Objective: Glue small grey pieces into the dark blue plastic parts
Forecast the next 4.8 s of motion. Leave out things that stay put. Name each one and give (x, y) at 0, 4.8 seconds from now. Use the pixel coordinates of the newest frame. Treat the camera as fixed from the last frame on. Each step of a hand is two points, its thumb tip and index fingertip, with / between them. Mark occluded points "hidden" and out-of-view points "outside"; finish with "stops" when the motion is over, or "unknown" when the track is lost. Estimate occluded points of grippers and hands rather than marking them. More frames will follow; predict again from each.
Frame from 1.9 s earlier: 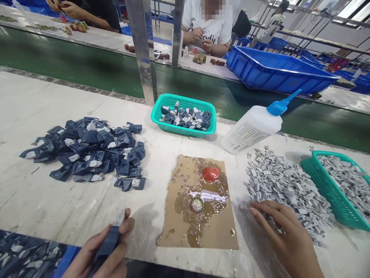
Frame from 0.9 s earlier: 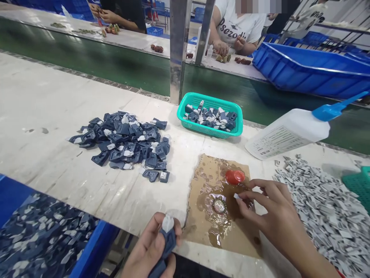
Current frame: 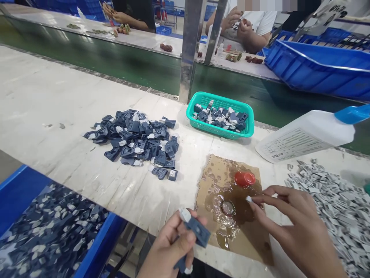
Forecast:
handful of dark blue plastic parts: (194, 233) (165, 223)
left hand: (201, 230)/(196, 214) (161, 217)/(167, 207)

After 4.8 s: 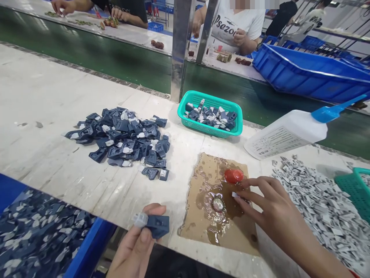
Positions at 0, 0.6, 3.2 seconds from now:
handful of dark blue plastic parts: (155, 225) (204, 231) hidden
small grey piece: (235, 195) (237, 206) hidden
left hand: (150, 219)/(157, 208) (204, 227)/(201, 213) (152, 172)/(152, 161)
right hand: (243, 196)/(239, 195) (248, 215)/(241, 209) (286, 223)/(280, 212)

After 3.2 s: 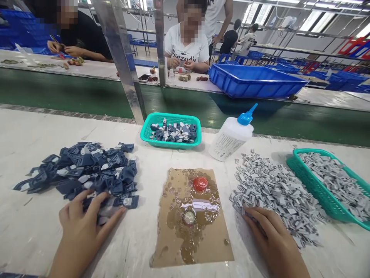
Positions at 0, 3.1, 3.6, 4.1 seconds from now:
handful of dark blue plastic parts: (101, 205) hidden hidden outside
small grey piece: hidden (228, 226) (197, 208) (200, 207)
right hand: (250, 220)/(246, 210) (230, 231)/(229, 224) (200, 207)/(201, 208) (203, 207)/(204, 206)

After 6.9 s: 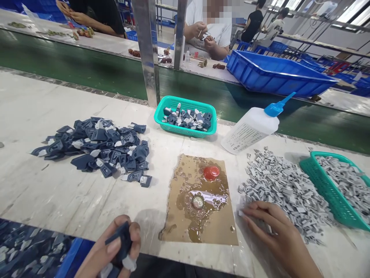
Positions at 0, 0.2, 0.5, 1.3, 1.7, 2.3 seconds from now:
handful of dark blue plastic parts: hidden hidden hidden (157, 250) (145, 251) (136, 248)
small grey piece: (240, 213) (241, 213) (241, 214) (215, 194) (217, 190) (215, 194)
right hand: (250, 218)/(246, 212) (249, 218)/(245, 214) (248, 218)/(244, 212) (218, 196)/(217, 194) (222, 193)/(220, 191) (223, 197)/(222, 194)

